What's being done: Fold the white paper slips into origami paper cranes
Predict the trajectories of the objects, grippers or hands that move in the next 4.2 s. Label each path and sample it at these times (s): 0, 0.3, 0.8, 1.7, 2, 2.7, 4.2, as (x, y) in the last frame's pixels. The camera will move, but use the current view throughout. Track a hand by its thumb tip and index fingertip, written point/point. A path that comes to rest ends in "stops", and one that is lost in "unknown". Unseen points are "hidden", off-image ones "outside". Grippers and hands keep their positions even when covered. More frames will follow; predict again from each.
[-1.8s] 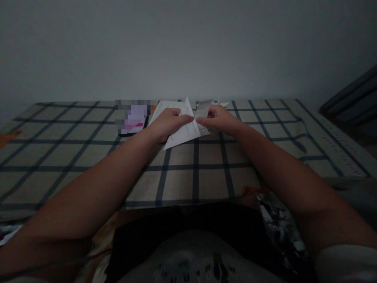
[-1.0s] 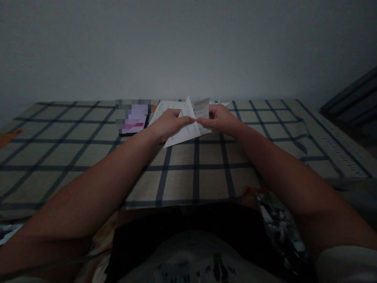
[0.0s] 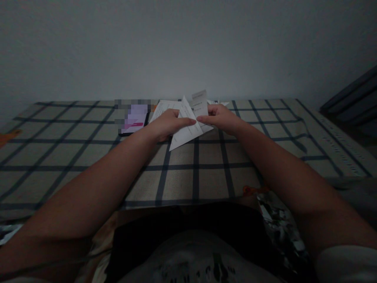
narrow white paper strip: (200, 102) (199, 103) (201, 108) (201, 103) (201, 109) (199, 102) (205, 109)

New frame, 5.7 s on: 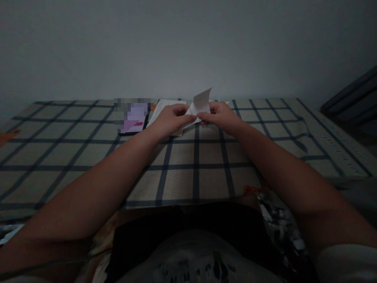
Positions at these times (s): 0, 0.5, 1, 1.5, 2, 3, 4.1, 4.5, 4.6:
folded white printed paper: (188, 120) (188, 122) (189, 121) (188, 123) (187, 119) (187, 120) (187, 120) (189, 113) (189, 112)
narrow white paper strip: (202, 101) (194, 92) (195, 98) (199, 97) (198, 91) (199, 101) (199, 97) (208, 118) (200, 115)
left hand: (197, 118)/(195, 116) (194, 120)/(192, 118) (199, 125)/(196, 117) (195, 114)/(194, 120) (195, 118)/(194, 114) (194, 117)/(192, 117) (196, 121)/(193, 115) stops

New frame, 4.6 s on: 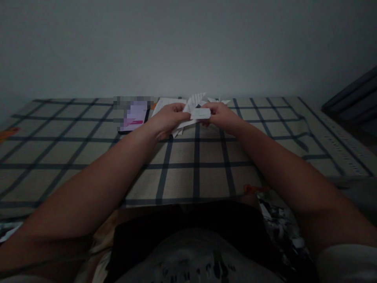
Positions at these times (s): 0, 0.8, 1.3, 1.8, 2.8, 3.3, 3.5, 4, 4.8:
folded white printed paper: (189, 110) (188, 113) (188, 112) (186, 113) (176, 105) (175, 105) (177, 106) (179, 107) (198, 113)
narrow white paper strip: (201, 114) (204, 103) (206, 110) (207, 118) (215, 90) (204, 103) (207, 105) (204, 108) hidden
left hand: (194, 119)/(195, 115) (195, 118)/(195, 115) (195, 119)/(196, 115) (195, 117)/(196, 113) (186, 106)/(184, 102) (181, 95)/(182, 94) (184, 98)/(185, 96) (184, 99)/(188, 97) (198, 112)/(193, 99)
right hand: (196, 120)/(199, 118) (194, 116)/(198, 115) (196, 118)/(198, 118) (194, 118)/(198, 116) (204, 94)/(208, 103) (206, 111)/(213, 120) (208, 114)/(216, 119) (213, 112)/(216, 117) (198, 100)/(202, 114)

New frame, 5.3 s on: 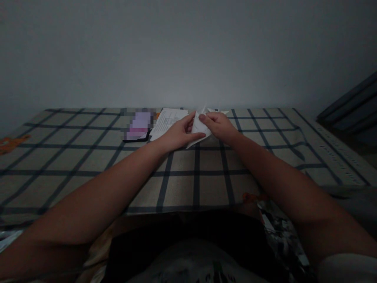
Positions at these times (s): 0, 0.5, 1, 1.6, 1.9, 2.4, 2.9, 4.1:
folded white printed paper: (200, 127) (198, 123) (195, 121) (193, 119) (193, 117) (189, 114) (196, 116) (194, 117)
left hand: (206, 136)/(205, 114) (200, 121)/(200, 112) (194, 112)/(197, 113) (188, 112)/(189, 111) (186, 116)/(187, 110) (179, 108)/(187, 108) (194, 113)/(196, 113) (198, 119)/(196, 121)
right hand: (197, 114)/(207, 127) (199, 113)/(204, 120) (200, 115)/(207, 123) (205, 115)/(206, 114) (204, 127)/(196, 109) (194, 136)/(191, 125) (199, 115)/(210, 125) (197, 119)/(200, 123)

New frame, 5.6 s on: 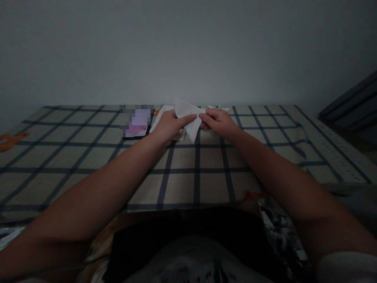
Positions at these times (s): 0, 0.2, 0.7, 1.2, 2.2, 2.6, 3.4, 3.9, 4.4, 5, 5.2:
folded white printed paper: (190, 118) (190, 119) (191, 120) (191, 120) (195, 118) (195, 119) (194, 120) (198, 117) (196, 120) (195, 121) (195, 123)
left hand: (199, 115)/(194, 115) (198, 115)/(194, 115) (198, 115)/(194, 116) (199, 116)/(196, 117) (196, 113)/(192, 118) (198, 115)/(193, 119) (194, 109)/(189, 118) (196, 114)/(190, 120) (195, 113)/(191, 118) (193, 109)/(189, 116) (192, 108)/(188, 115)
right hand: (196, 114)/(203, 126) (196, 113)/(203, 126) (197, 112)/(204, 126) (198, 108)/(205, 123) (202, 106)/(209, 121) (208, 95)/(209, 118) (196, 112)/(209, 127) (200, 108)/(212, 124) (198, 112)/(211, 126) (198, 115)/(210, 128) (197, 116)/(211, 128)

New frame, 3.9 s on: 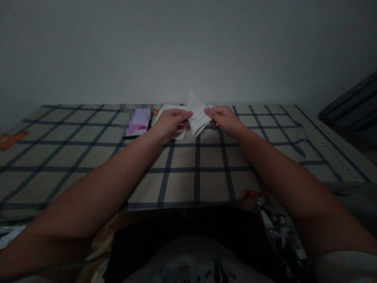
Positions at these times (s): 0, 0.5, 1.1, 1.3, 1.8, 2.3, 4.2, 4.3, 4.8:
folded white printed paper: (198, 116) (197, 119) (195, 120) (195, 122) (195, 122) (194, 123) (197, 120) (198, 118) (200, 113)
left hand: (197, 113)/(190, 119) (195, 112)/(192, 117) (193, 108)/(189, 115) (192, 107)/(188, 114) (188, 106)/(185, 109) (186, 105)/(182, 105) (199, 119)/(193, 125) (199, 117)/(193, 125) (200, 115)/(193, 126)
right hand: (200, 107)/(212, 123) (198, 111)/(211, 125) (198, 114)/(211, 127) (197, 115)/(211, 127) (198, 117)/(211, 128) (198, 119)/(212, 127) (197, 116)/(208, 127) (198, 114)/(209, 126) (201, 109)/(212, 123)

